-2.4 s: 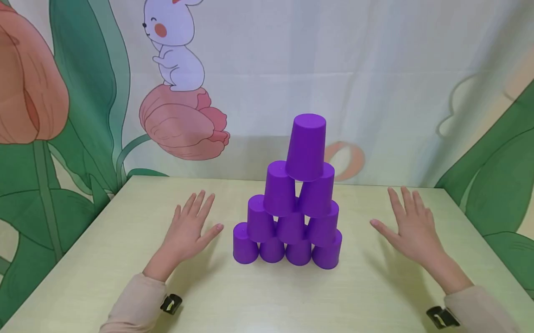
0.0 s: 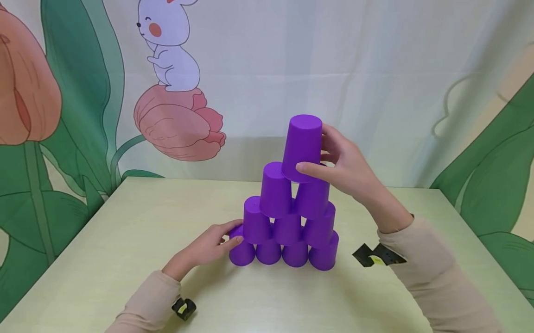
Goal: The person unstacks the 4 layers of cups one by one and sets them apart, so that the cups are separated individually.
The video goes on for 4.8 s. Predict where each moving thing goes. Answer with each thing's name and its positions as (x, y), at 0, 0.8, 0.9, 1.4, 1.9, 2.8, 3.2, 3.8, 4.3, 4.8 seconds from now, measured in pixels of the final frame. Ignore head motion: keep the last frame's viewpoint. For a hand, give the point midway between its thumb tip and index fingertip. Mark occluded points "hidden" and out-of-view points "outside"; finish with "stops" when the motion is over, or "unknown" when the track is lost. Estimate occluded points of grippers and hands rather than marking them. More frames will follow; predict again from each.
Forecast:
purple plastic cup: (303, 148) (323, 141) (328, 141) (363, 139) (372, 152) (369, 173) (367, 177) (368, 184) (368, 188) (363, 195)
right hand: (298, 147) (316, 142) (322, 142) (350, 141) (360, 151) (359, 169) (359, 173) (360, 179) (359, 184) (356, 190)

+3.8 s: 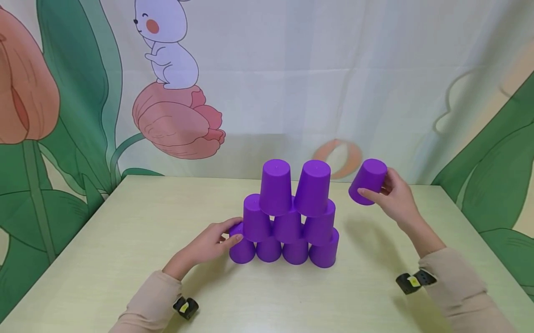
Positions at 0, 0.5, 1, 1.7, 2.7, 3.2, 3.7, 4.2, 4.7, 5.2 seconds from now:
purple plastic cup: (368, 181) (367, 186) (363, 192) (362, 202) (360, 208) stops
right hand: (360, 177) (359, 181) (356, 187) (354, 197) (359, 196) (368, 194) (369, 193) (358, 195) (346, 196) (329, 199)

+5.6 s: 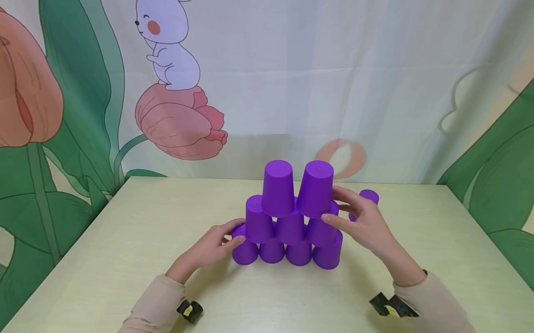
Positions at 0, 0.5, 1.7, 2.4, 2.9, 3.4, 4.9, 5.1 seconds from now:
purple plastic cup: (316, 189) (315, 189) (334, 192) (358, 196) (376, 197) (398, 196) (401, 200) (397, 203)
right hand: (319, 198) (310, 198) (326, 201) (347, 204) (364, 203) (383, 203) stops

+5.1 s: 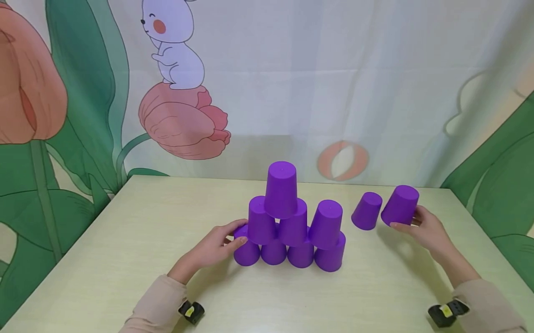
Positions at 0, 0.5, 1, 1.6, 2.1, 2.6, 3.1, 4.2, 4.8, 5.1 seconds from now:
purple plastic cup: (400, 206) (396, 210) (394, 212) stops
right hand: (387, 208) (385, 212) (384, 217) (383, 218) (383, 220) (382, 221) (384, 219) (398, 209) (391, 209) (385, 210)

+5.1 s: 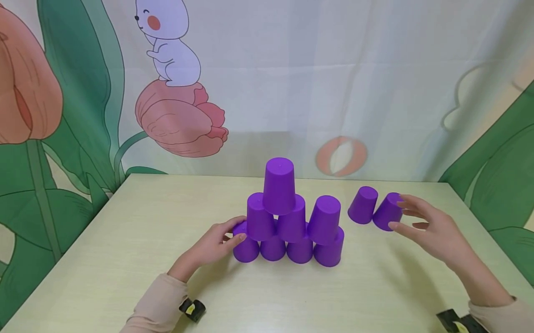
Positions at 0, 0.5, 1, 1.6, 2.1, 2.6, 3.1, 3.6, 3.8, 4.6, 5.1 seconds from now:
purple plastic cup: (279, 186) (279, 186) (279, 186) (279, 186) (279, 186) (279, 186) (279, 186) (280, 185) (280, 186) (309, 183) (334, 181)
right hand: (383, 205) (363, 208) (347, 209) (326, 211) (322, 205) (305, 191) (286, 177) (279, 177) (279, 177) (310, 175) (336, 172)

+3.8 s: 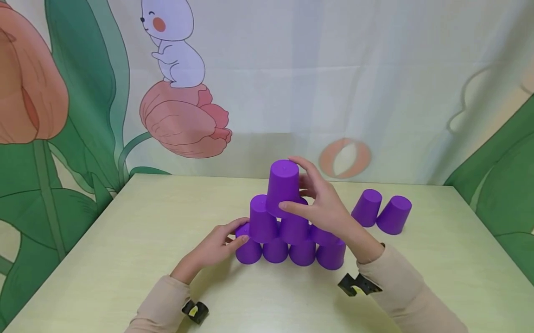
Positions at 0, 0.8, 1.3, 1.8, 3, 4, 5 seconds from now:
purple plastic cup: (283, 188) (312, 185) (339, 184) (361, 184) (417, 186) (440, 190) (440, 205)
right hand: (282, 180) (314, 177) (340, 175) (360, 176) (413, 179) (433, 180) (431, 193)

